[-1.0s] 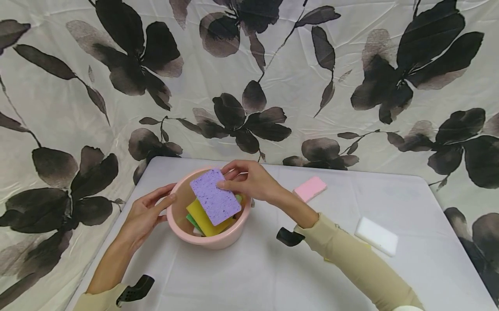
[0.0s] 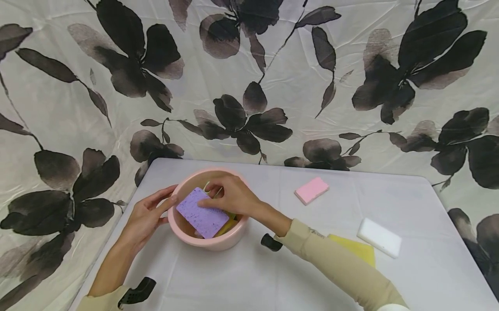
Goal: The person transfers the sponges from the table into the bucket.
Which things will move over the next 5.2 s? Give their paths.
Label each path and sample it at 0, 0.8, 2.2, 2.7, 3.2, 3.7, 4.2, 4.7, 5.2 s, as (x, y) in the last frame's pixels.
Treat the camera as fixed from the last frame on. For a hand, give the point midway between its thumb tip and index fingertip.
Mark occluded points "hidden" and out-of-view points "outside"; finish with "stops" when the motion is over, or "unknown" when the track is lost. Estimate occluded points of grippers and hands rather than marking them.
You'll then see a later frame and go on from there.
right hand: (196, 199) (230, 183) (292, 168) (308, 171) (316, 177) (314, 187) (311, 186) (308, 179) (303, 176)

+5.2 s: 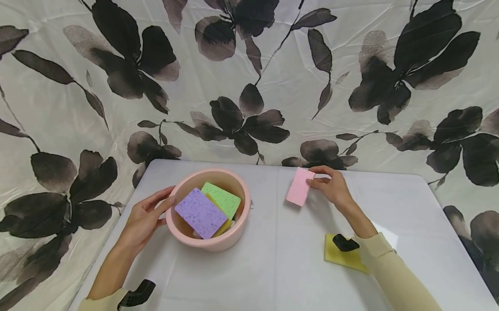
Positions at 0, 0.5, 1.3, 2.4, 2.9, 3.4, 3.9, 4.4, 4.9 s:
pink sponge: (300, 187) (296, 180) (275, 174) (230, 179) (224, 186) (222, 191) stops
right hand: (300, 176) (296, 170) (274, 160) (226, 164) (215, 171) (212, 177) (215, 175) (235, 174) (256, 178)

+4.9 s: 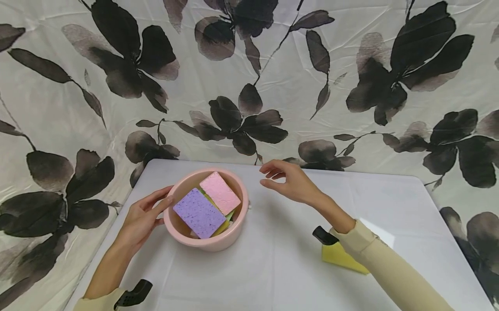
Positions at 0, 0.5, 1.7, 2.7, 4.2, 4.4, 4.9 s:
yellow sponge: (341, 257) (341, 257) (341, 257) (345, 254) (328, 252) (322, 245) (307, 230)
right hand: (254, 178) (270, 180) (305, 210) (315, 239) (315, 227) (313, 221) (303, 205)

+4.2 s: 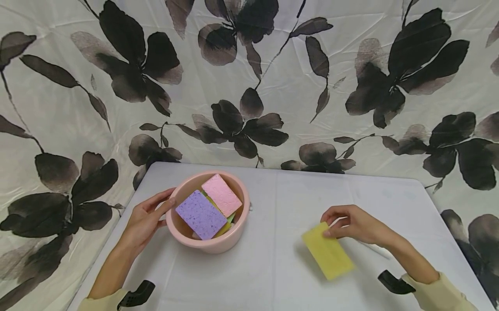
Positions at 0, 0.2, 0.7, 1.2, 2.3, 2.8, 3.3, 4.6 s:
yellow sponge: (328, 251) (323, 245) (308, 230) (292, 215) (258, 188) (241, 183) (225, 183) (221, 187)
right hand: (316, 228) (314, 222) (303, 207) (290, 191) (259, 168) (242, 163) (223, 164) (213, 166)

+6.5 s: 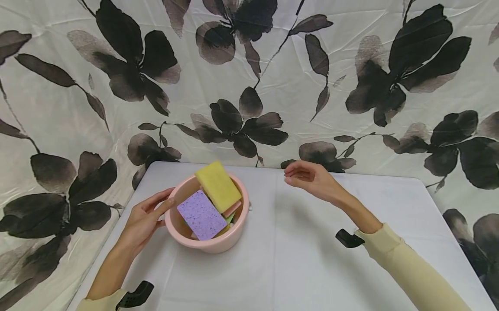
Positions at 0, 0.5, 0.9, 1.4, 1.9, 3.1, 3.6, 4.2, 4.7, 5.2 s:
white sponge: (374, 235) (374, 235) (374, 235) (374, 235) (374, 235) (374, 242) (364, 235) (352, 225) (340, 217) (328, 207)
right hand: (278, 177) (300, 181) (321, 186) (336, 197) (346, 210) (355, 225) (351, 217) (344, 206) (334, 199) (323, 189)

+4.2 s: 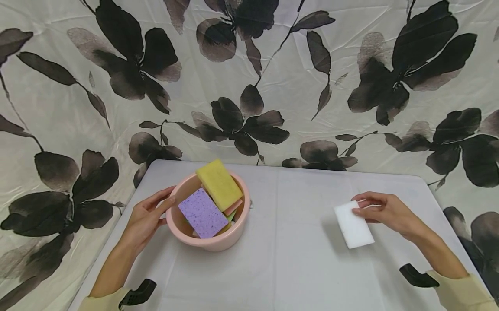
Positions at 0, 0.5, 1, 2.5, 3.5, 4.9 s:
white sponge: (354, 225) (342, 217) (329, 206) (267, 191) (220, 200) (208, 208)
right hand: (345, 205) (336, 198) (324, 188) (263, 172) (215, 180) unknown

